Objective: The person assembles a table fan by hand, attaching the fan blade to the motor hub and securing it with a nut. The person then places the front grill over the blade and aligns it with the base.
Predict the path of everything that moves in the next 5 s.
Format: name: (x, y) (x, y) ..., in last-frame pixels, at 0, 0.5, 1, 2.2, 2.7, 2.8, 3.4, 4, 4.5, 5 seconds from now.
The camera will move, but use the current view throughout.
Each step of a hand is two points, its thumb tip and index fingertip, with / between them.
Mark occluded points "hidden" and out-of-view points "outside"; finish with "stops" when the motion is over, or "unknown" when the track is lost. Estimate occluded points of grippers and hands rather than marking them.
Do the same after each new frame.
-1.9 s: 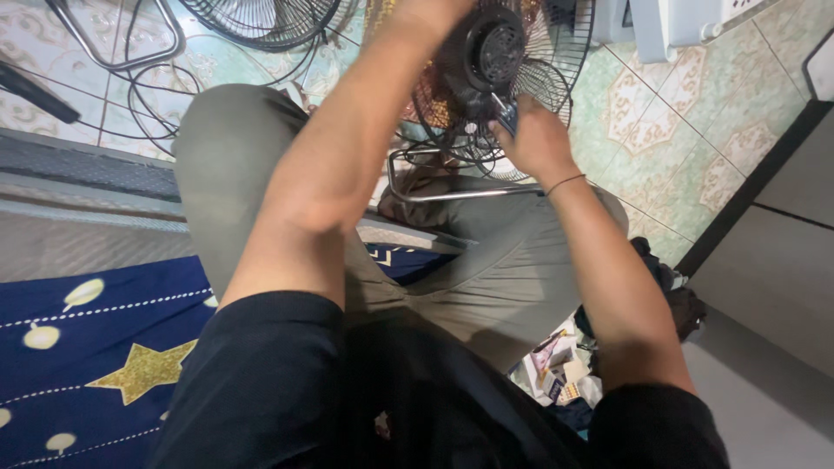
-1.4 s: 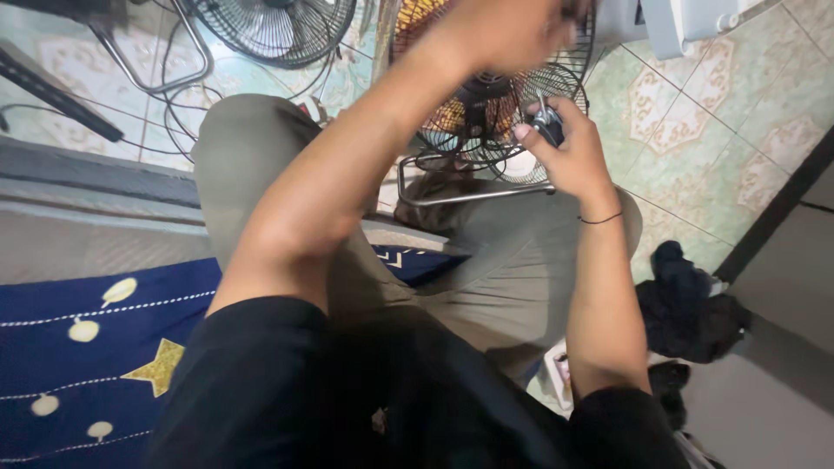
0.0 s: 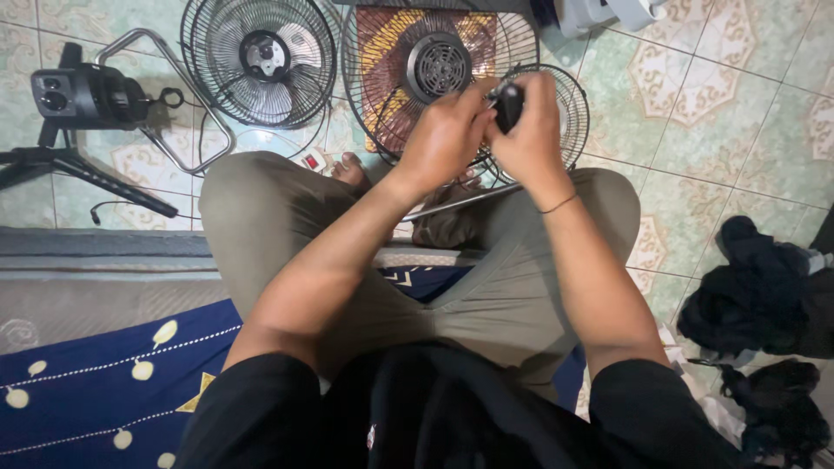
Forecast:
stubby black and chrome screwdriver: (507, 104) (510, 103) (474, 105) (468, 107) (487, 100) (481, 104) (476, 106) (470, 108) (476, 107) (491, 108)
left hand: (490, 117)/(494, 83) (464, 106)/(461, 74) (441, 109)/(426, 52) (443, 107)/(430, 58) (451, 114)/(427, 56) (449, 112)/(427, 55) (452, 113)/(426, 55) (439, 108)/(430, 56) (442, 103)/(431, 55) (456, 113)/(431, 56)
right hand: (492, 115)/(517, 87) (489, 123)/(505, 61) (470, 124)/(466, 79) (447, 113)/(471, 93) (477, 119)/(486, 78) (479, 121)/(474, 82) (477, 121)/(469, 82) (471, 128)/(474, 84) (458, 120)/(486, 109) (481, 126)/(487, 86)

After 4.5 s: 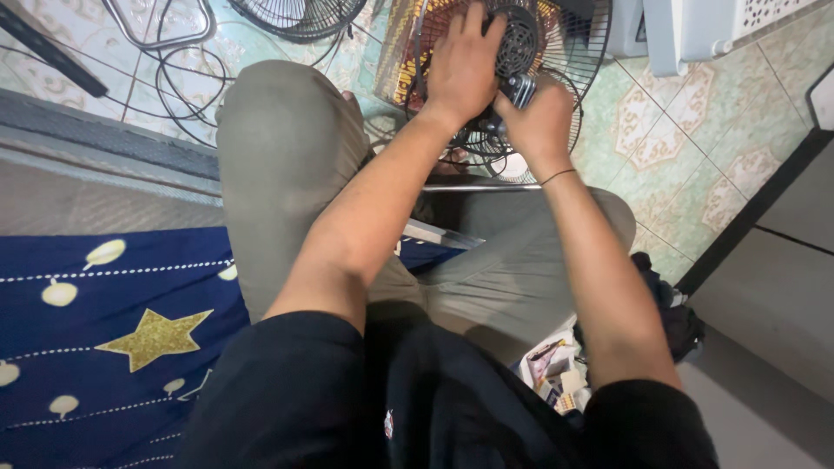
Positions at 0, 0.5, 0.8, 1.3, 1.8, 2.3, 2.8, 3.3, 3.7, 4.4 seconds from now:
stubby black and chrome screwdriver: (519, 91) (540, 98) (527, 94) (523, 91) (526, 95) (522, 93) (517, 87) (519, 79) (518, 93) (532, 99)
left hand: (484, 72)/(499, 15) (495, 88)/(500, 16) (494, 88)/(500, 16) (488, 83)/(500, 16) (494, 87)/(500, 15) (491, 84)/(500, 15) stops
right hand: (496, 97)/(526, 97) (522, 113)/(547, 75) (529, 112)/(526, 71) (533, 105)/(519, 70) (517, 112)/(530, 67) (514, 113)/(529, 67) (529, 96)/(515, 66) (526, 92)/(507, 78) (529, 107)/(519, 70) (512, 84)/(532, 93)

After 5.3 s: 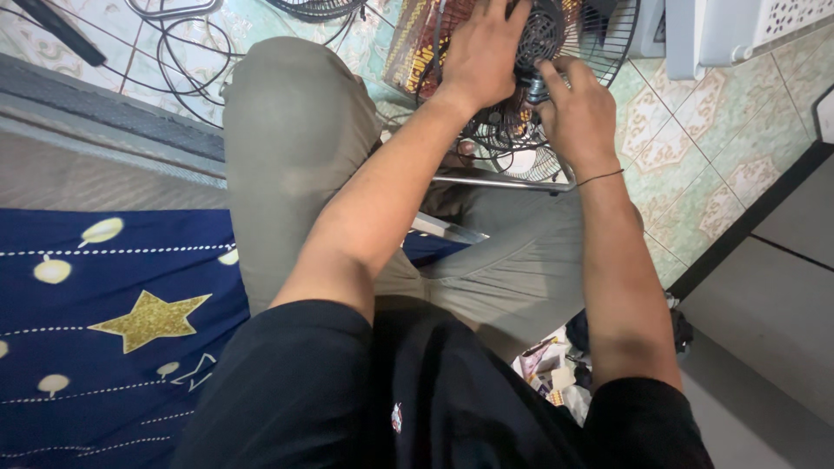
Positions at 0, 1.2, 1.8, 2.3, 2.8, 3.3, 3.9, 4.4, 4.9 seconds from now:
black fan body with rear grille and chrome stand: (534, 36) (532, 38) (534, 36) (536, 35) (542, 43) (546, 45) (537, 38) (528, 38) (588, 53)
stubby black and chrome screwdriver: (538, 89) (542, 88) (536, 87) (533, 81) (545, 100) (663, 118) (607, 105) (601, 101) (711, 170)
left hand: (501, 71)/outside (508, 79)/(524, 1) (503, 77)/(524, 4) (503, 69)/(521, 11) (517, 78)/(534, 5) (526, 76)/outside outside outside (576, 16)/outside
right hand: (540, 106)/(541, 63) (520, 100)/(554, 65) (527, 104)/(548, 60) (515, 87)/(544, 70) (543, 82)/(554, 104) (655, 97)/(652, 102) (597, 94)/(617, 88) (595, 97)/(605, 88) (697, 162)/(694, 157)

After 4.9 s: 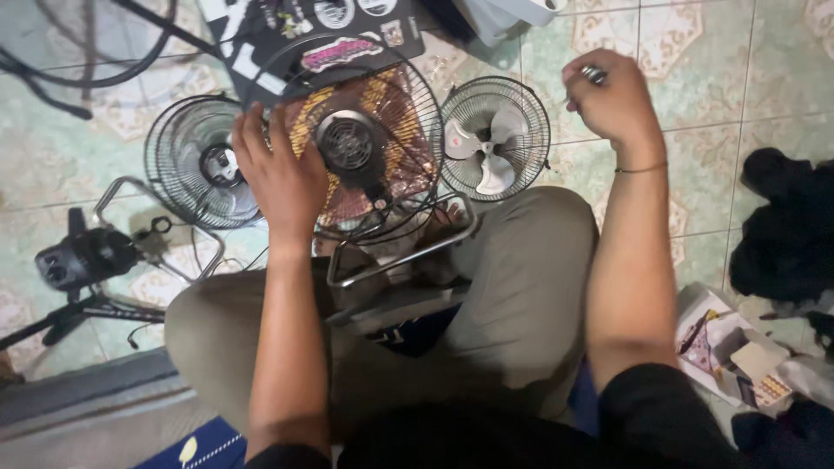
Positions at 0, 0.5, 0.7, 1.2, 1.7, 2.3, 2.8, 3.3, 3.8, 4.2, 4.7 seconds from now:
black fan body with rear grille and chrome stand: (348, 146) (355, 122) (357, 119) (358, 119) (360, 129) (363, 170) (363, 170) (348, 152) stops
stubby black and chrome screwdriver: (593, 76) (549, 185) (549, 189) (558, 175) (571, 157) (522, 173) (470, 174) (482, 146) (479, 145) (475, 148) (473, 151)
silver three-wing fan blade: (487, 147) (487, 147) (487, 147) (481, 150) (534, 123) (424, 86) (371, 111) (408, 52) (404, 54) (399, 63) (394, 72)
left hand: (309, 146)/(279, 109) (364, 126)/(358, 113) (364, 121)/(359, 114) (363, 128)/(357, 120) (368, 132)/(365, 122) (374, 161)/(374, 133) (359, 150)/(352, 128) (355, 156)/(352, 143) stops
right hand: (568, 84)/(567, 79) (543, 166)/(556, 170) (553, 165)/(559, 167) (493, 172)/(501, 170) (553, 156)/(558, 153) (492, 144)/(479, 134) (442, 141)/(430, 132) (466, 103)/(459, 93) (460, 100)/(458, 88) (454, 105)/(452, 94) (447, 116)/(443, 104)

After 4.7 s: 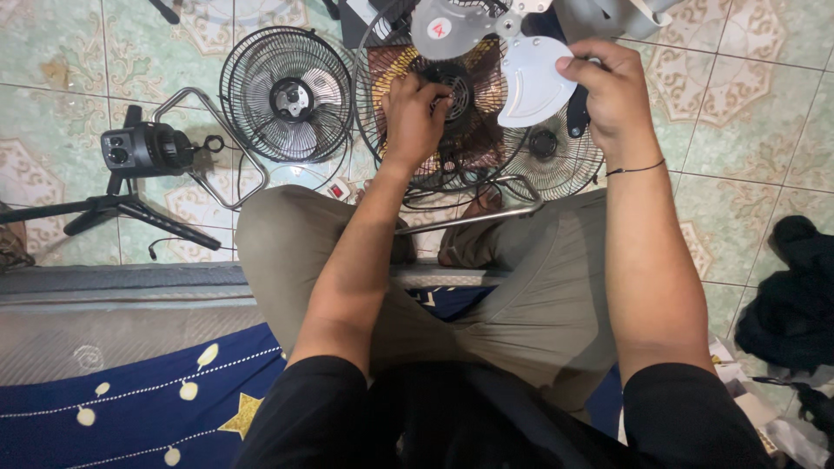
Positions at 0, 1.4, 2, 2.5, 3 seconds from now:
black fan body with rear grille and chrome stand: (442, 102) (467, 114) (474, 126) stops
stubby black and chrome screwdriver: (577, 111) (575, 127) (572, 132) (564, 136) (561, 136)
silver three-wing fan blade: (508, 25) (524, 97) (523, 110) (511, 117) (510, 110)
left hand: (448, 104)/(448, 93) (409, 53)/(406, 45) (456, 80)/(446, 77) (475, 102)/(442, 73) (473, 100)/(446, 79)
right hand: (561, 69)/(560, 58) (551, 95)/(544, 89) (544, 105)/(543, 102) (533, 113)/(532, 108) (526, 111)/(530, 105)

